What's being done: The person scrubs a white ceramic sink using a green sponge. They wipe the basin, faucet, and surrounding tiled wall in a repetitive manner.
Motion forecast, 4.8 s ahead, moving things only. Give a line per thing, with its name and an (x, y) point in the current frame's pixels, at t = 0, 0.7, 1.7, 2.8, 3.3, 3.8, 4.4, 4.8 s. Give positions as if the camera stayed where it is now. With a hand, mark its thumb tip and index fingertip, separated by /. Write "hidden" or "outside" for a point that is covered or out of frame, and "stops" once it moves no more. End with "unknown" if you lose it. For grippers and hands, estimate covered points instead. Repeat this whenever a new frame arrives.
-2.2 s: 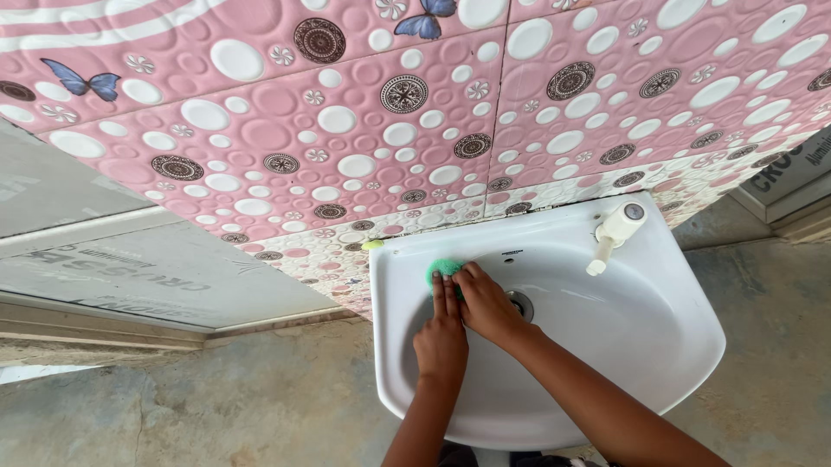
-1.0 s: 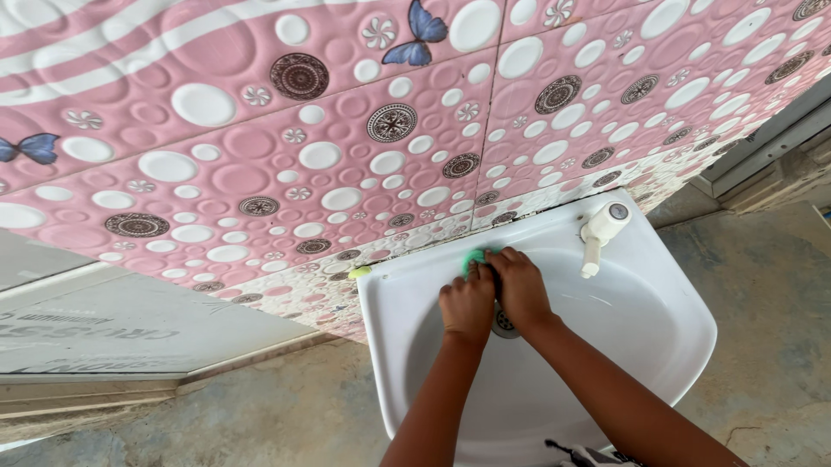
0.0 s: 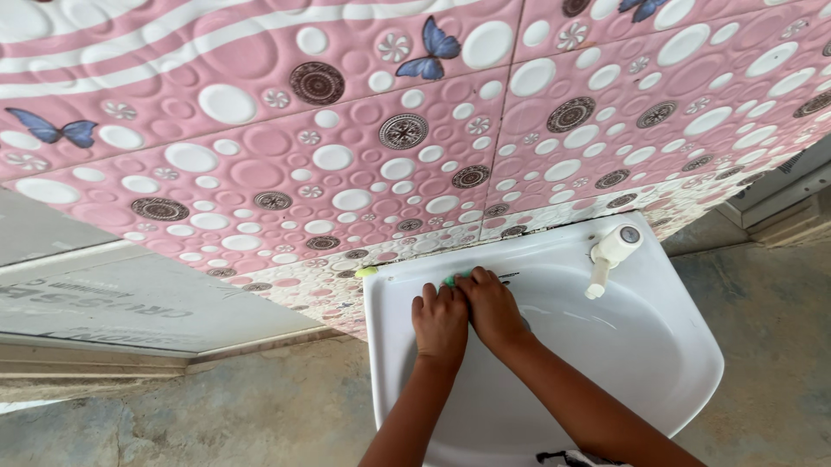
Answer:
green sponge: (454, 283) (512, 263) (419, 309) (499, 266) (438, 315) (431, 302) (501, 267) (507, 266)
left hand: (450, 304)/(453, 298) (505, 282)/(507, 279) (416, 331)/(419, 320) (497, 285)/(500, 281) (426, 313)/(431, 314) (426, 324)/(431, 321) (496, 287)/(500, 282) (496, 288)/(501, 283)
right hand: (466, 294)/(458, 278) (524, 276)/(519, 264) (434, 319)/(429, 307) (513, 278)/(507, 267) (445, 305)/(441, 298) (440, 314)/(435, 303) (511, 280)/(505, 268) (517, 279)/(513, 270)

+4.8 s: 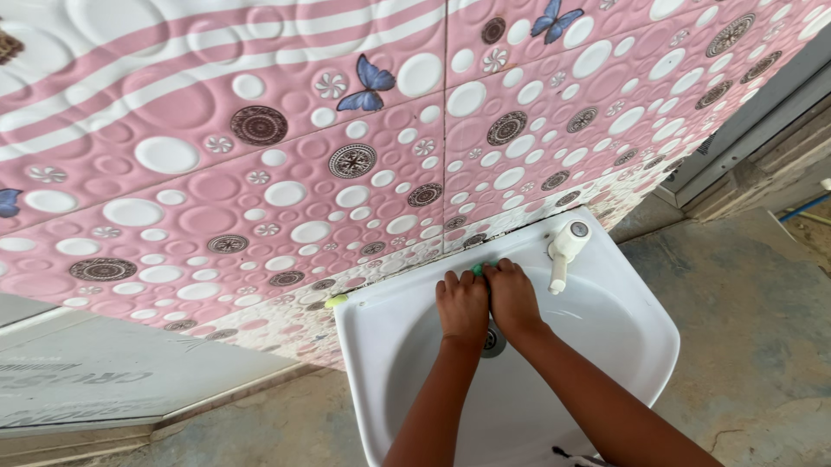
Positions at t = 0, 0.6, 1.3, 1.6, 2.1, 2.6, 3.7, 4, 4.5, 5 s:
green sponge: (480, 270) (402, 319) (415, 317) (441, 283) (490, 265) (440, 294) (461, 295) (448, 307) (412, 331) (445, 298)
left hand: (473, 292)/(477, 287) (402, 343)/(405, 337) (406, 319)/(410, 317) (442, 297)/(445, 297) (485, 283)/(489, 283) (436, 305)/(438, 307) (450, 302)/(454, 303) (432, 307)/(440, 304) (402, 334)/(404, 339) (433, 304)/(436, 309)
right hand: (492, 281)/(486, 273) (414, 323)/(412, 318) (425, 306)/(416, 303) (456, 285)/(455, 287) (503, 269)/(502, 272) (453, 297)/(453, 300) (475, 298)/(461, 283) (466, 309)/(450, 292) (416, 335)/(412, 321) (451, 302)/(448, 298)

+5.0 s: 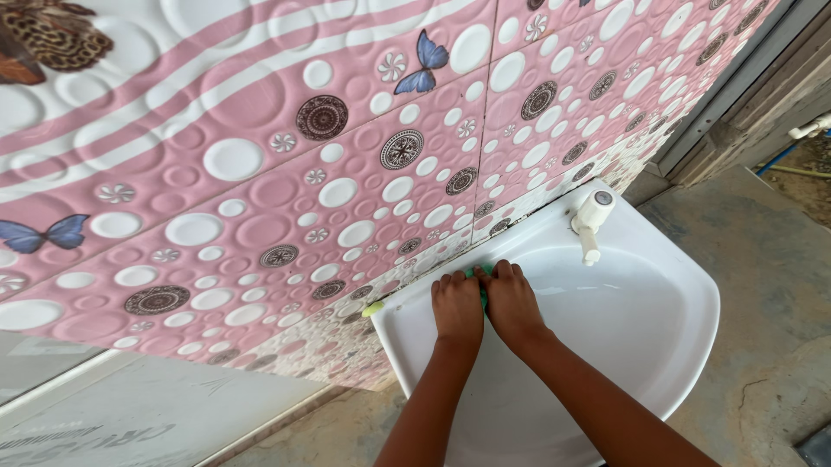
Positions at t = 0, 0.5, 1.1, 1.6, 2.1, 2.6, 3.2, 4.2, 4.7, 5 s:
green sponge: (479, 282) (484, 287) (450, 313) (479, 286) (484, 288) (447, 322) (484, 281) (445, 343) (440, 333) (454, 298)
left hand: (467, 290)/(471, 295) (466, 289)/(472, 290) (447, 322)/(450, 324) (467, 289)/(472, 288) (471, 292)/(476, 294) (448, 338)/(450, 336) (471, 286)/(477, 283) (442, 358)/(446, 355) (440, 354)/(444, 347) (455, 316)/(460, 312)
right hand: (486, 284)/(482, 281) (505, 293)/(480, 270) (457, 312)/(446, 303) (498, 297)/(478, 276) (495, 290)/(484, 275) (462, 330)/(446, 314) (494, 282)/(482, 268) (466, 365)/(447, 333) (454, 339)/(444, 326) (468, 306)/(458, 290)

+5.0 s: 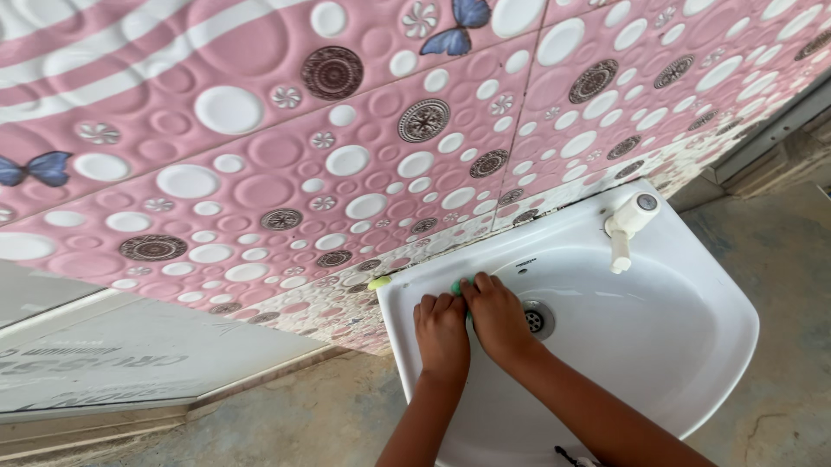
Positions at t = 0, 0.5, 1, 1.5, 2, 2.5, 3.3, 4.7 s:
green sponge: (460, 291) (490, 277) (447, 328) (469, 299) (492, 274) (475, 311) (471, 296) (452, 328)
left hand: (458, 310)/(464, 306) (481, 283)/(488, 283) (439, 334)/(445, 336) (463, 313)/(469, 311) (484, 284)/(489, 284) (459, 304)/(465, 305) (465, 308)/(471, 310) (444, 336)/(450, 336)
right hand: (473, 300)/(466, 282) (505, 283)/(495, 266) (447, 320)/(450, 323) (475, 301)/(470, 294) (504, 282)/(499, 278) (477, 301)/(478, 303) (484, 298)/(478, 294) (461, 326)/(455, 321)

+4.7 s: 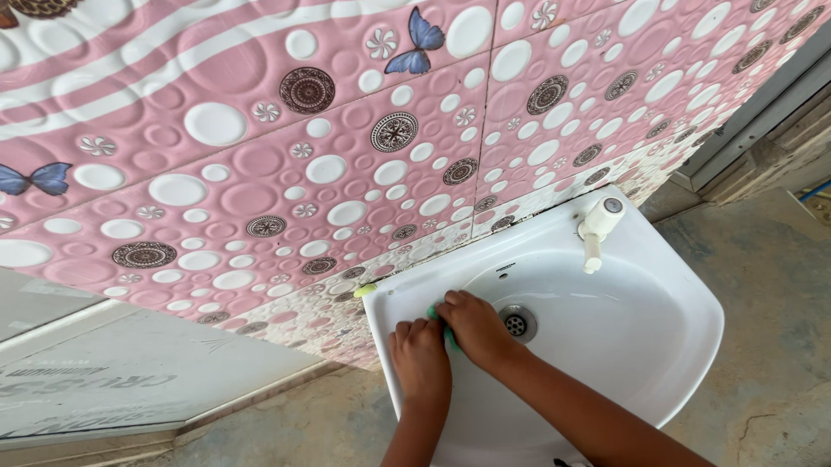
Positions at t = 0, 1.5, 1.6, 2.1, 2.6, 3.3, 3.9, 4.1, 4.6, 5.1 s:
green sponge: (441, 324) (441, 322) (442, 319) (466, 286) (487, 284) (438, 325) (496, 292) (489, 302) (456, 352) (462, 375)
left hand: (434, 332)/(440, 332) (435, 337)/(440, 331) (437, 336)/(442, 330) (464, 301)/(469, 296) (476, 285)/(483, 282) (433, 346)/(439, 328) (483, 290)/(487, 289) (476, 298)/(478, 300) (465, 396)/(460, 391) (476, 402)/(470, 390)
right hand: (450, 322)/(444, 318) (455, 329)/(442, 314) (457, 327)/(444, 313) (481, 293)/(475, 287) (499, 276)/(495, 276) (455, 335)/(438, 317) (505, 284)/(503, 274) (495, 298)/(495, 288) (469, 379)/(461, 359) (476, 382)/(472, 379)

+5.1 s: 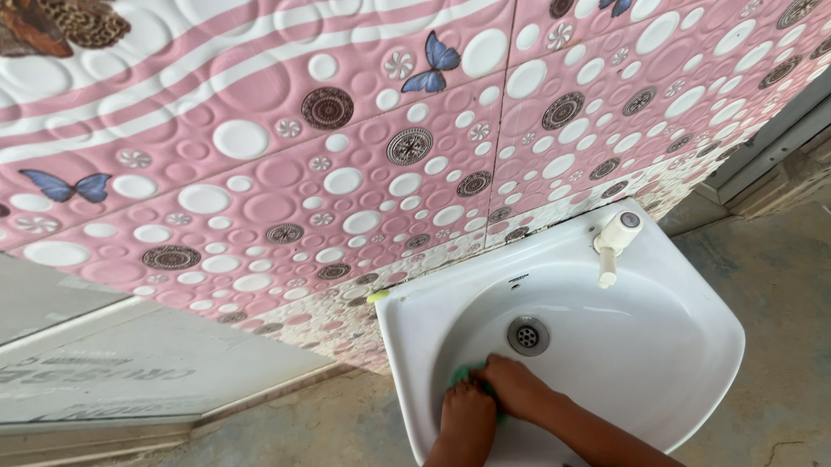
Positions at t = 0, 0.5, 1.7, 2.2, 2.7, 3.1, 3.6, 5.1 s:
green sponge: (469, 379) (472, 360) (532, 381) (535, 326) (539, 324) (550, 369) (506, 373) (451, 368)
left hand: (482, 406)/(476, 394) (490, 403)/(485, 378) (512, 407)/(534, 397) (541, 368)/(546, 340) (539, 361)/(546, 329) (533, 394)/(541, 388) (506, 401)/(507, 396) (473, 427)/(461, 395)
right hand: (482, 387)/(478, 384) (484, 369)/(479, 366) (539, 384)/(544, 381) (555, 332)/(558, 329) (562, 326)/(558, 326) (565, 369)/(562, 369) (520, 375)/(523, 376) (454, 380)/(459, 371)

